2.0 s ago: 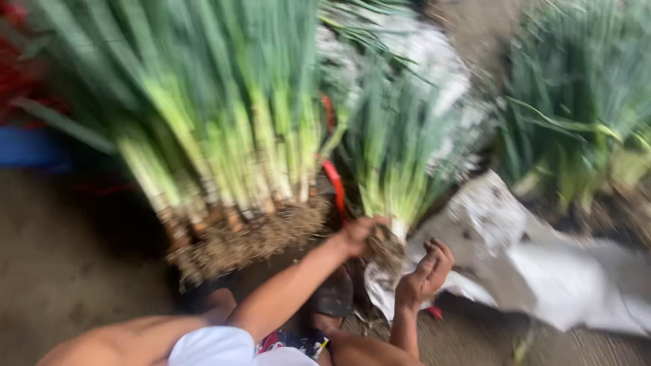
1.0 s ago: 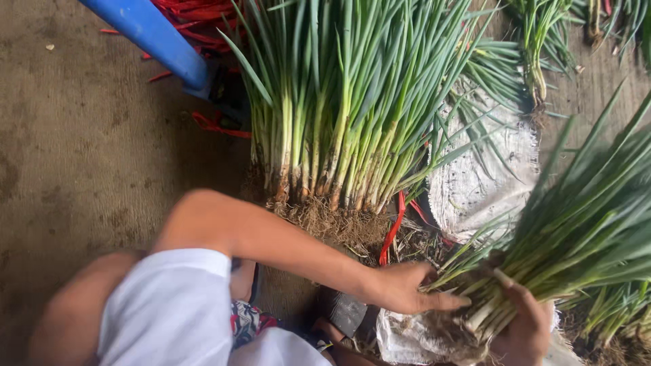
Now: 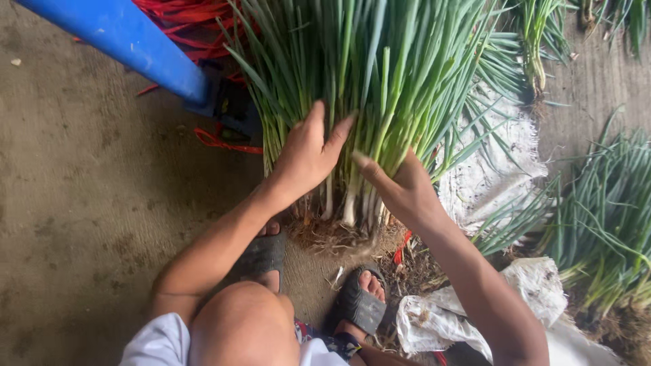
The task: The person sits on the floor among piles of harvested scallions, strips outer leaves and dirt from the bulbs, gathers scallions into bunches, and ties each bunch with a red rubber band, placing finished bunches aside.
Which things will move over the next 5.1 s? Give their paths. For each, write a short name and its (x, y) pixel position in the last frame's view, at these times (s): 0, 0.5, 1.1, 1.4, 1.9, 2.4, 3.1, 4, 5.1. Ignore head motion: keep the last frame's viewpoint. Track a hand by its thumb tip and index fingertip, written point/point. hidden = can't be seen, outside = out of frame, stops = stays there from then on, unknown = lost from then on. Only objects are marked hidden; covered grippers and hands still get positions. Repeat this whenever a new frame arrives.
bunch of scallions: (378, 112) (379, 117) (371, 81) (358, 103) (358, 103) (358, 103) (358, 103) (358, 103) hidden
white woven sack: (498, 310) (498, 310) (498, 310) (498, 310) (498, 310) outside outside stops
bunch of scallions: hidden hidden hidden hidden hidden (579, 264) (578, 260) (477, 238) (474, 239)
left hand: (349, 118)/(325, 99) (384, 158)/(360, 92) (383, 131)/(379, 75) (369, 125)/(349, 67) (358, 166)/(346, 130) unknown
right hand: (356, 165)/(372, 137) (357, 192)/(427, 137) (362, 165)/(422, 112) (373, 160)/(425, 113) (469, 219)/(487, 202) (511, 356)/(512, 358) (552, 281)/(571, 313) (462, 309)/(470, 298) (458, 304)/(470, 287)

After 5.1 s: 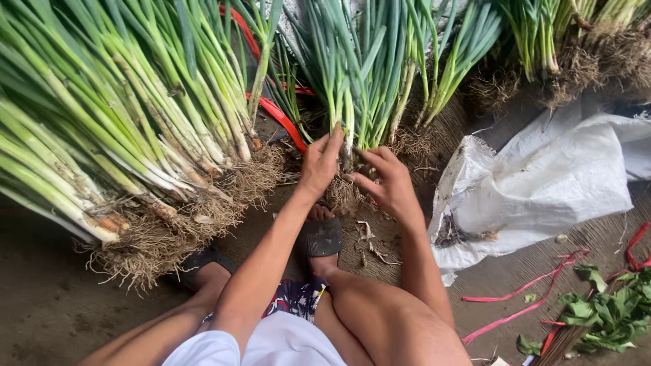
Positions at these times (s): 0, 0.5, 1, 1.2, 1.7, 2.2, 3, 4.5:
white woven sack: (539, 183) (539, 183) (539, 183) (539, 183) (539, 183) (539, 183) (539, 183) (509, 157)
left hand: (338, 133)/(349, 133) (335, 129)/(347, 127) (343, 136)/(350, 142) (349, 138)/(354, 146) (340, 130)/(357, 136) (338, 122)/(359, 142) (350, 130)/(365, 138) (354, 144)/(374, 145)
right hand: (351, 179)/(356, 150) (358, 154)/(356, 150) (347, 156)/(350, 160) (352, 161)/(351, 166) (351, 166)/(348, 146) (339, 177)/(339, 170) (346, 189)/(348, 184) (367, 194)/(360, 174)

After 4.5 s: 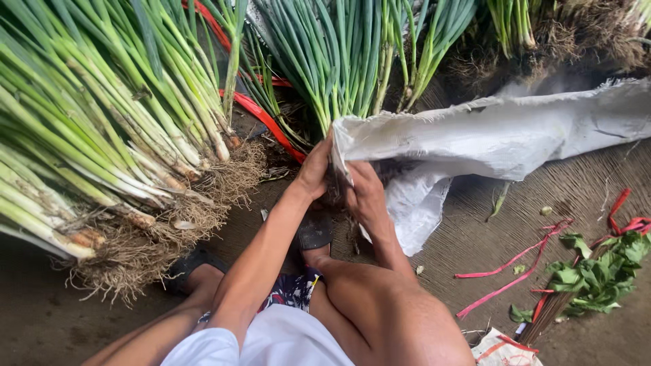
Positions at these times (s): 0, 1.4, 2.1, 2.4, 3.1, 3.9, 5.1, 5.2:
white woven sack: (488, 137) (492, 143) (487, 145) (496, 143) (489, 140) (488, 138) (502, 160) (502, 160)
bunch of scallions: (331, 76) (332, 85) (320, 86) (316, 80) (335, 87) (335, 85) (326, 82) (327, 83)
left hand: (336, 134)/(356, 133) (345, 138)/(352, 121) (342, 133)/(345, 122) (324, 120)/(337, 111) (342, 141)/(354, 131) (343, 137)/(361, 131) (322, 129)/(335, 135) (329, 133)/(343, 134)
right hand: (352, 183)/(343, 164) (356, 187)/(359, 179) (360, 176)/(360, 167) (407, 197)/(401, 187) (356, 178)/(359, 171) (357, 175)/(359, 165) (334, 175)/(333, 164) (335, 171)/(336, 165)

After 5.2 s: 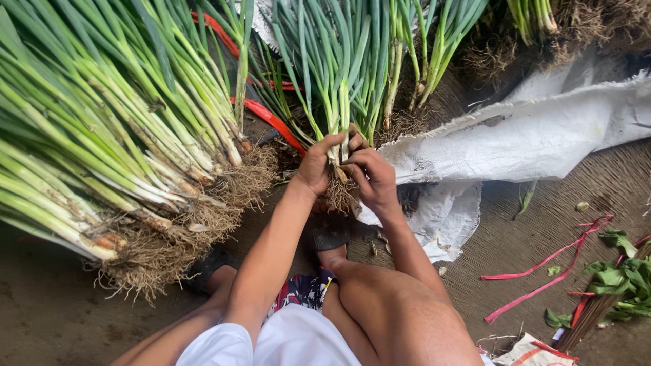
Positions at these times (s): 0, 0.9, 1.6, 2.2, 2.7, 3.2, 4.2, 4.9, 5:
bunch of scallions: (336, 81) (310, 82) (303, 95) (301, 82) (313, 82) (342, 88) (341, 86) (347, 54) (346, 54)
left hand: (340, 131)/(354, 131) (336, 144)/(324, 132) (316, 151)/(330, 137) (322, 142)/(334, 135) (335, 141)/(347, 137) (349, 154)/(363, 153) (354, 145)/(357, 143) (353, 140)/(357, 138) (354, 139)/(359, 137)
right hand: (347, 169)/(348, 163) (371, 184)/(384, 171) (347, 176)/(366, 157) (395, 139)/(390, 133) (376, 143)/(368, 139) (365, 155)/(383, 131) (357, 209)/(357, 202) (358, 167)/(361, 165) (354, 173)/(362, 172)

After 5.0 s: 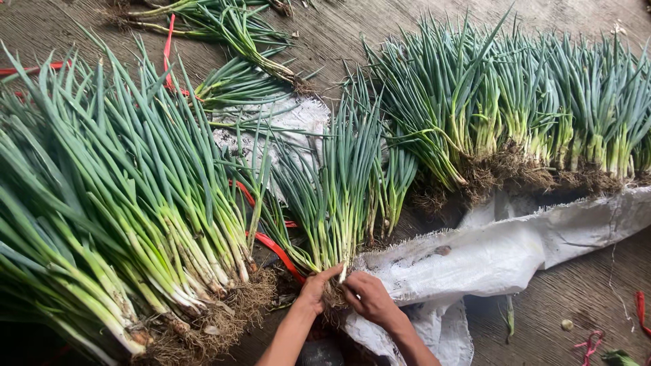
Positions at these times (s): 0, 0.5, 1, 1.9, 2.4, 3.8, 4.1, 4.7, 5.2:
bunch of scallions: (331, 203) (331, 210) (330, 210) (325, 215) (326, 217) (326, 215) (321, 216) (320, 215) (315, 217)
left hand: (342, 263)/(346, 263) (338, 265)/(338, 264) (339, 267)/(345, 264) (341, 271)/(342, 265) (339, 271)/(343, 266) (333, 274)/(340, 271) (330, 272)/(336, 268) (332, 273)/(336, 267) (327, 269)/(331, 263)
right hand: (343, 291)/(350, 290) (386, 282)/(395, 284) (359, 283)/(356, 275) (359, 299)/(360, 294) (354, 287)/(352, 276) (347, 261)/(349, 257) (346, 261)/(347, 265) (346, 261)/(345, 253) (343, 301)/(342, 303)

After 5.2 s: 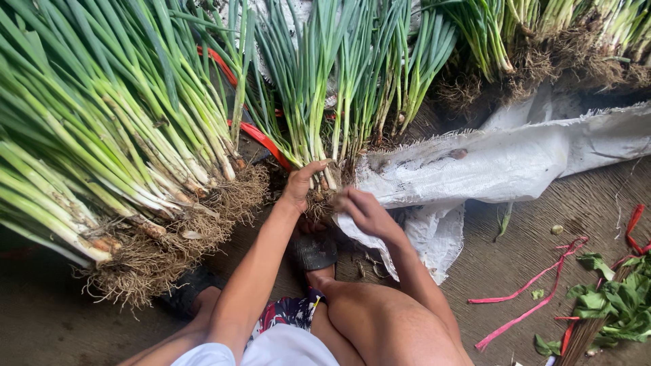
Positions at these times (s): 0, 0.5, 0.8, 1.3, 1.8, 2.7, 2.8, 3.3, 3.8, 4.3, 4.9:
bunch of scallions: (313, 102) (323, 93) (324, 88) (324, 83) (332, 92) outside outside outside outside outside outside
left hand: (325, 165)/(329, 158) (327, 163)/(333, 165) (329, 163)/(336, 163) (329, 163)/(335, 157) (342, 166)/(353, 170) outside unknown
right hand: (341, 200)/(339, 201) (344, 169)/(347, 163) (347, 168)/(351, 164) (360, 188)/(361, 194) (356, 154)/(355, 142) (299, 190)/(298, 145) (227, 194)/(221, 155) (70, 236)/(80, 162) (92, 189)/(79, 120) (174, 103)/(173, 54) (392, 166)/(394, 153)

